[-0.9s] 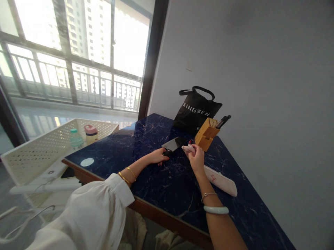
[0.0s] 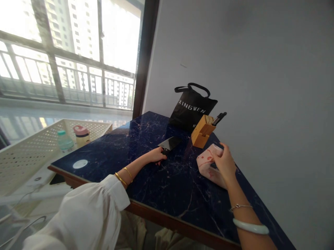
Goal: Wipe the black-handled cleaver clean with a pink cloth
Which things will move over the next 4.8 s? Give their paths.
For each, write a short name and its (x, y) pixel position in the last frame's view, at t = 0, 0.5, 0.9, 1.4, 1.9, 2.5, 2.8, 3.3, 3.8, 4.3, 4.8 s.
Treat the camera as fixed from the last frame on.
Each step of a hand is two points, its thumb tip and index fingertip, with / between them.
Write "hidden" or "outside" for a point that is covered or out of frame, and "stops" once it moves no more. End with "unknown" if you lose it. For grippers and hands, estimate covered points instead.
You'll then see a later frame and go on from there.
black-handled cleaver: (169, 144) (173, 142) (177, 140) (176, 142) (177, 141) (173, 146) (174, 145) (174, 145) (177, 145) (178, 140) (174, 141)
pink cloth: (208, 166) (202, 159) (205, 170) (204, 169) (207, 171) (174, 137) (168, 139) (169, 138) (194, 155) (199, 161) (199, 162)
right hand: (214, 153)/(220, 144) (205, 149)/(210, 142) (179, 147)/(176, 146) (177, 150)/(174, 153) (180, 146)/(178, 147) (174, 136)/(172, 136) (170, 139)/(168, 140) (171, 138)/(169, 139) (189, 135)/(186, 136) (171, 144)/(168, 143) (176, 152)/(173, 152)

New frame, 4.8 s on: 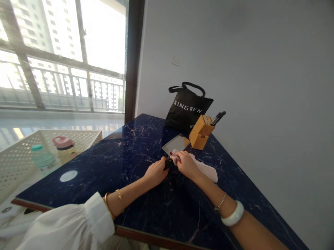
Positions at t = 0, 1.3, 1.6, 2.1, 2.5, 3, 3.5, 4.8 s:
pink cloth: (203, 168) (196, 161) (202, 166) (203, 169) (202, 169) (197, 171) (203, 173) (192, 172)
left hand: (168, 169)/(167, 164) (168, 170)/(169, 165) (168, 170)/(167, 164) (168, 171)/(169, 164) (170, 158)/(173, 163) (156, 142)/(171, 161) (167, 168)/(167, 165) (155, 143)/(163, 156)
right hand: (177, 159)/(174, 159) (184, 137)/(182, 138) (170, 153)/(168, 152) (176, 158)/(172, 156) (172, 160)/(169, 160) (168, 164)/(163, 162) (183, 156)/(178, 156) (161, 163)/(157, 160)

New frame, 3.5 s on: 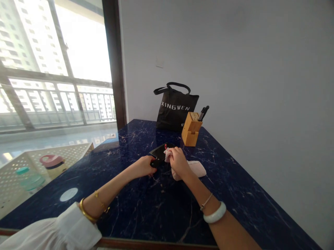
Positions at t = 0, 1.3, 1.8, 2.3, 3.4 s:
black-handled cleaver: (159, 153) (162, 151) (162, 147) (162, 150) (157, 128)
pink cloth: (193, 169) (179, 170) (188, 168) (181, 162) (187, 160)
left hand: (157, 170)/(158, 167) (142, 147)/(151, 158) (155, 160)/(156, 159) (154, 161)/(155, 161) (151, 156)/(145, 143)
right hand: (172, 155)/(167, 156) (148, 166)/(144, 164) (161, 152)/(158, 155) (172, 135)/(170, 137) (153, 144)/(147, 138)

